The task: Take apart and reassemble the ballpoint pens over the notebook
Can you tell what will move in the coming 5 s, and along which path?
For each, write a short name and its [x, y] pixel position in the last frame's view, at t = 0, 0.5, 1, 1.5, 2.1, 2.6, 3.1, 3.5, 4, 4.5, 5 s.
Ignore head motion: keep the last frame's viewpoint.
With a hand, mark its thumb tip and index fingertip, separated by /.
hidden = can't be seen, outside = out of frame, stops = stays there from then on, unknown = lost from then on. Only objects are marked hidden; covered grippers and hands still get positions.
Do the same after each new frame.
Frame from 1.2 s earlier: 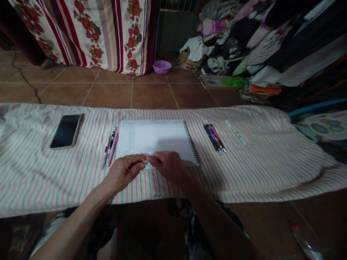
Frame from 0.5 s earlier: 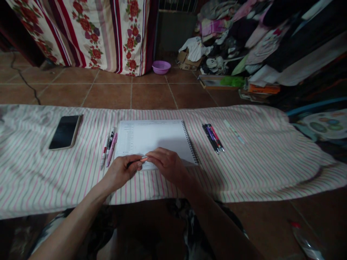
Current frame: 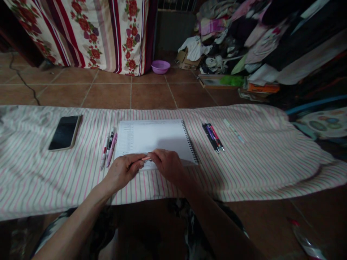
black and orange ballpoint pen: [145, 158] [147, 154] [148, 158] [147, 162] [147, 170] [144, 172] [144, 172] [145, 169] [149, 162] [148, 156] [144, 152]
left hand: [143, 162]/[148, 157] [145, 157]/[148, 158] [145, 160]/[147, 166] [140, 165]/[145, 159] [142, 169]/[147, 165] [140, 171]/[142, 163] [139, 171]/[141, 161] [143, 171]/[143, 164] [143, 164]/[146, 158] [143, 159]/[147, 153] [139, 156]/[143, 151]
right hand: [148, 154]/[153, 160] [154, 156]/[149, 148] [153, 159]/[150, 154] [149, 166]/[144, 160] [152, 173]/[143, 170] [154, 173]/[142, 168] [154, 174]/[144, 168] [151, 174]/[142, 163] [154, 166]/[147, 159] [152, 159]/[148, 150] [149, 154]/[149, 152]

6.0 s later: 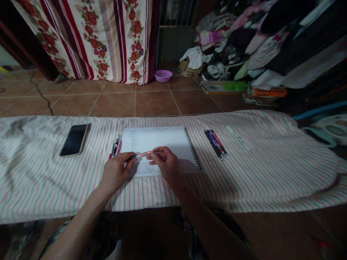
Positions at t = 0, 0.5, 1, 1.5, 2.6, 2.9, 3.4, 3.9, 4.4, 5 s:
left hand: [135, 160]/[136, 156] [135, 160]/[136, 156] [138, 160]/[138, 154] [137, 159]/[138, 155] [136, 160]/[139, 156] [138, 160]/[139, 156] [138, 159]/[141, 154] [139, 160]/[144, 151] [143, 162]/[145, 157] [145, 162]/[145, 158]

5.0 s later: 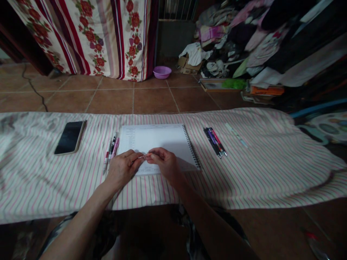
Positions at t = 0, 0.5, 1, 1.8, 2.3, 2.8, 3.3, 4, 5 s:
right hand: [150, 154]/[149, 153] [152, 153]/[151, 152] [152, 152]/[152, 150] [152, 151]/[152, 149] [152, 152]/[151, 149] [152, 153]/[150, 149] [151, 152]/[149, 151] [151, 152]/[153, 145] [151, 154]/[150, 156]

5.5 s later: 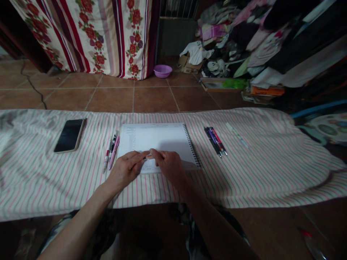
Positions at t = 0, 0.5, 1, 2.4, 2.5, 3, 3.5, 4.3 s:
left hand: [142, 162]/[150, 154] [145, 161]/[148, 157] [144, 160]/[146, 159] [146, 160]/[148, 157] [147, 162]/[149, 155] [145, 159]/[148, 159] [144, 159]/[149, 155] [144, 159]/[146, 162]
right hand: [151, 150]/[155, 164] [155, 148]/[154, 167] [151, 158]/[147, 154] [150, 157]/[148, 158] [151, 157]/[149, 162] [150, 157]/[148, 156] [148, 158]/[147, 153] [148, 158]/[145, 156]

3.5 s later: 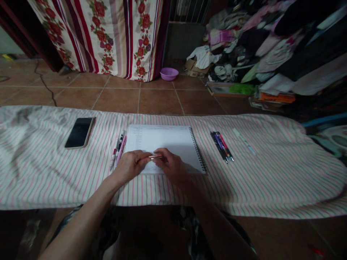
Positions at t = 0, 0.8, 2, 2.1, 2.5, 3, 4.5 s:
left hand: [150, 159]/[155, 156] [151, 160]/[152, 162] [150, 159]/[152, 158] [150, 159]/[152, 158] [151, 162]/[153, 162] [150, 162]/[152, 160] [149, 159]/[151, 152]
right hand: [154, 159]/[153, 154] [155, 159]/[152, 157] [154, 159]/[153, 152] [155, 159]/[152, 155] [155, 159]/[153, 162] [156, 158]/[155, 161] [162, 156]/[160, 147]

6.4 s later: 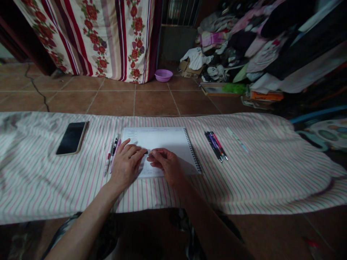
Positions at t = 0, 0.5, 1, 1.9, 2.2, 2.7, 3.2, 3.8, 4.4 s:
black and orange ballpoint pen: [147, 152] [147, 151] [145, 153] [145, 156] [146, 155] [143, 148] [137, 149] stops
left hand: [142, 156]/[148, 151] [141, 156]/[145, 150] [141, 156]/[145, 148] [141, 158]/[146, 153] [142, 158]/[150, 147] [146, 158]/[152, 148] [143, 148]/[142, 148] stops
right hand: [153, 151]/[152, 153] [152, 153]/[153, 150] [151, 154]/[151, 152] [153, 153]/[151, 151] [151, 156]/[148, 157] [152, 153]/[150, 152] [150, 155]/[148, 153] [150, 157]/[147, 152] [152, 150]/[146, 149]

